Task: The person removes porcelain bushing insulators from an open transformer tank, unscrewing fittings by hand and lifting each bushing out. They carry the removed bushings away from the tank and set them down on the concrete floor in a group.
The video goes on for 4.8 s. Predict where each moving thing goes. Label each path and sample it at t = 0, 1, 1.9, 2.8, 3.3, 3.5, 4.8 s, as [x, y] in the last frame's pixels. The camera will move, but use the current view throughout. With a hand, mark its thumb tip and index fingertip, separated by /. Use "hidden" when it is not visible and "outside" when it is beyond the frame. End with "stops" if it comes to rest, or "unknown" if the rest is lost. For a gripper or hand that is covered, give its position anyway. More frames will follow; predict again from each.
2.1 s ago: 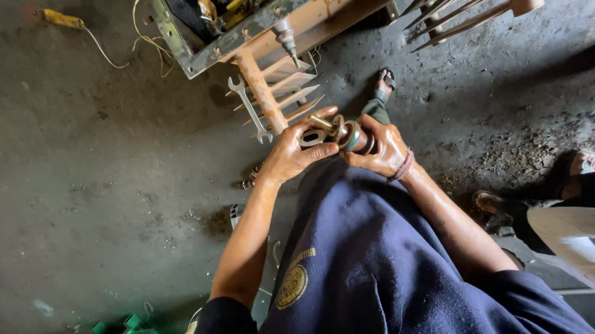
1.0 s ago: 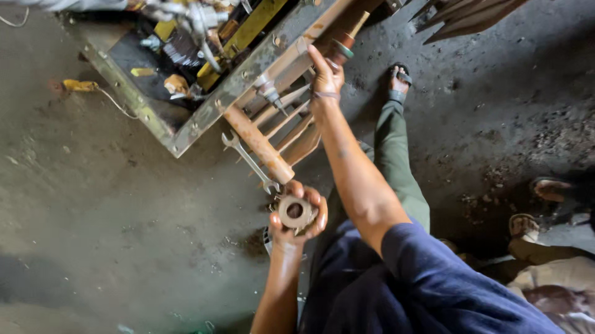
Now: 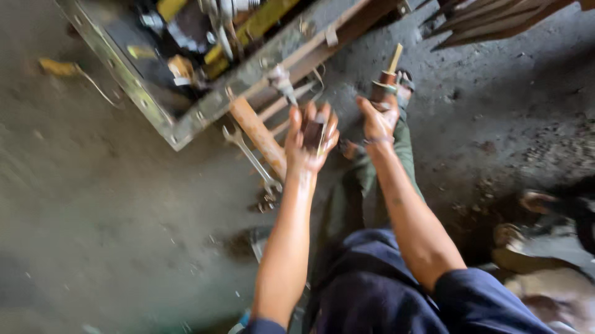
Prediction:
brown porcelain bushing with brass rod and green ring: [385, 88] [434, 110] [421, 141] [462, 131] [463, 126] [462, 132] [430, 116]
brown porcelain collar: [314, 134] [408, 159] [394, 145] [323, 53] [335, 54] [319, 59] hidden
round brass flange nut: [332, 210] [396, 170] hidden hidden [336, 74] [325, 76] hidden
left hand: [287, 112]/[310, 118] [407, 135]/[423, 112] [381, 115]/[405, 110] [302, 38]/[308, 39] [322, 43]/[322, 46] [302, 41]/[316, 38] [405, 123]/[400, 117]
right hand: [358, 94]/[375, 81] [416, 134]/[424, 108] [399, 151]/[423, 130] [431, 140]/[460, 126] [435, 137]/[460, 122] [435, 143]/[460, 129] [424, 125]/[431, 129]

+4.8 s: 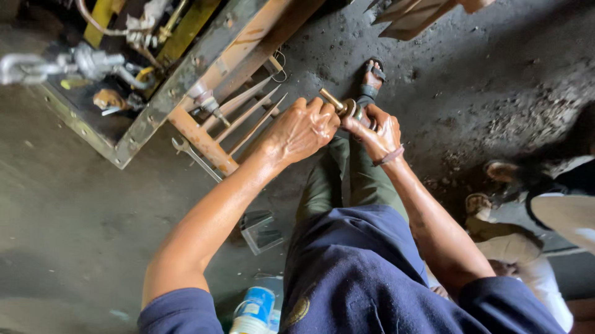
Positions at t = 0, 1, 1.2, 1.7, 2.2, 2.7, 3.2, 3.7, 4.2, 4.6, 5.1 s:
brown porcelain bushing with brass rod and green ring: [356, 113] [445, 113] [435, 96] [378, 148] [350, 207] [333, 220] [340, 210] [336, 218] [344, 210] [347, 198] [338, 207]
brown porcelain collar: hidden outside [369, 12] hidden hidden hidden [267, 240] [302, 229] [321, 195] [321, 190] [311, 202]
round brass flange nut: hidden hidden [383, 25] [344, 153] [310, 266] [296, 262] [281, 258] [284, 254] [286, 250] [291, 231] [253, 227]
left hand: [328, 125]/[324, 119] outside outside [332, 141]/[327, 135] [329, 250]/[332, 230] [325, 272]/[322, 256] [235, 227]/[263, 225] [276, 214]/[308, 208] [232, 228]/[278, 214] [272, 222]/[270, 206] [251, 235]/[242, 211]
right hand: [348, 124]/[361, 124] [451, 109]/[438, 104] [438, 92]/[427, 85] [376, 146]/[383, 153] [356, 206]/[343, 201] [338, 221]/[318, 194] [337, 230]/[356, 205] [327, 244]/[333, 205] [354, 235]/[327, 183] [346, 223]/[341, 185] [335, 231]/[338, 198]

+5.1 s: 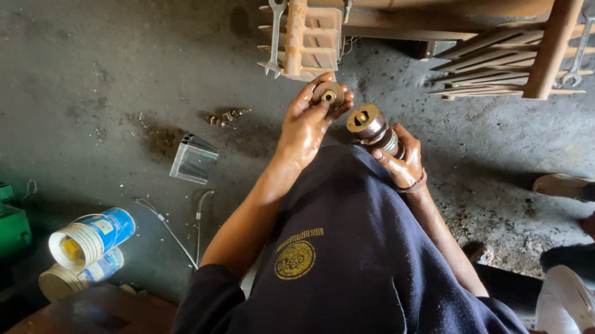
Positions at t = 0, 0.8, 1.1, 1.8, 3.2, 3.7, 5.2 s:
brown porcelain bushing with brass rod and green ring: [383, 141] [383, 132] [386, 130] [367, 127] [260, 112] [258, 112] hidden
brown porcelain collar: [367, 123] [360, 113] [361, 110] [341, 110] [251, 114] hidden hidden
round brass flange nut: [328, 96] [345, 99] [345, 100] [329, 100] [248, 114] hidden hidden
left hand: [326, 98]/[329, 78] [345, 111]/[340, 95] [345, 117]/[334, 94] [329, 115]/[320, 101] [273, 149]/[275, 147] [248, 131]/[245, 134] [333, 41]/[318, 8]
right hand: [372, 153]/[380, 139] [360, 143]/[392, 129] [363, 138]/[399, 126] [356, 143]/[378, 121] [256, 122]/[269, 109] [257, 121]/[259, 109] [515, 104]/[524, 118]

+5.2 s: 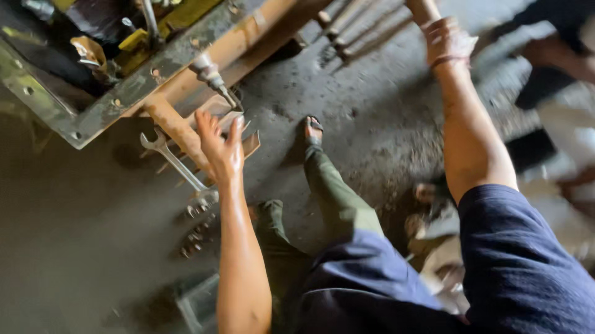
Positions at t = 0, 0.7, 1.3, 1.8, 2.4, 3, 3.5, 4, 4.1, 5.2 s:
small steel spanner: hidden hidden [251, 69] [242, 86] [237, 118] [258, 76] [294, 77] [352, 81] [359, 81] outside
porcelain bushing with metal stud: [210, 76] [204, 79] [223, 74] [240, 71] [249, 78] [250, 81] hidden hidden hidden hidden
left hand: [241, 118]/[201, 105] [220, 82]/[215, 83] [245, 74]/[232, 79] [237, 91]/[246, 77] [253, 117]/[259, 109] [249, 91]/[248, 84] [246, 54]/[236, 69] [239, 59]/[248, 68] [237, 67]/[243, 72] [217, 64]/[222, 67]
right hand: [420, 34]/[434, 36] outside/[412, 2] [255, 74]/[269, 65] [269, 81]/[283, 90] [310, 136]/[301, 144] [280, 78]/[296, 73] [332, 85]/[360, 84] [383, 102]/[413, 110] [394, 103]/[415, 117] outside

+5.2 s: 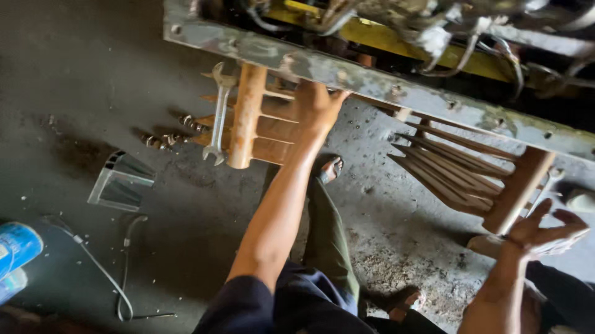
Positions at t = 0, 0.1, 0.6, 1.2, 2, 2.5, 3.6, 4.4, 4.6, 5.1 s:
porcelain bushing with metal stud: hidden [321, 100] hidden hidden [313, 103] [307, 108] [282, 111] hidden hidden hidden
left hand: [340, 83]/[340, 86] [341, 87]/[340, 89] [317, 119]/[320, 113] [330, 21]/[340, 11] [349, 50]/[348, 33] [328, 50]/[328, 38] [315, 37]/[313, 36] [324, 38]/[316, 38] [307, 37]/[297, 32] [304, 39]/[312, 45]
right hand: [550, 203]/[559, 209] [499, 199]/[504, 200] [338, 117]/[317, 112] [302, 113]/[309, 120] [297, 87]/[318, 91] [305, 95]/[313, 92] [270, 101]/[283, 95] [266, 102]/[264, 100] [268, 101]/[265, 92] [271, 111]/[269, 99]

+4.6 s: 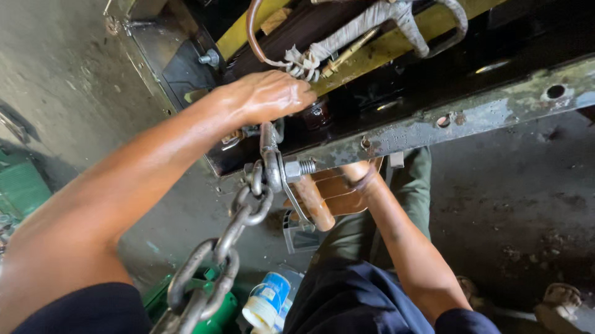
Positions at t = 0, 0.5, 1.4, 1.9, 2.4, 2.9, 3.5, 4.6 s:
left hand: [299, 101]/[292, 100] [298, 104]/[312, 97] [300, 104]/[303, 95] [298, 97]/[310, 85] [293, 107]/[305, 95] [308, 101]/[288, 104] [298, 99]/[311, 95] [306, 96]/[305, 98]
right hand: [316, 161]/[312, 152] [319, 172]/[314, 159] [315, 174]/[313, 165] [314, 162]/[320, 145] [314, 159]/[316, 145] [309, 155]/[301, 153] [308, 165]/[303, 149] [309, 164]/[315, 150]

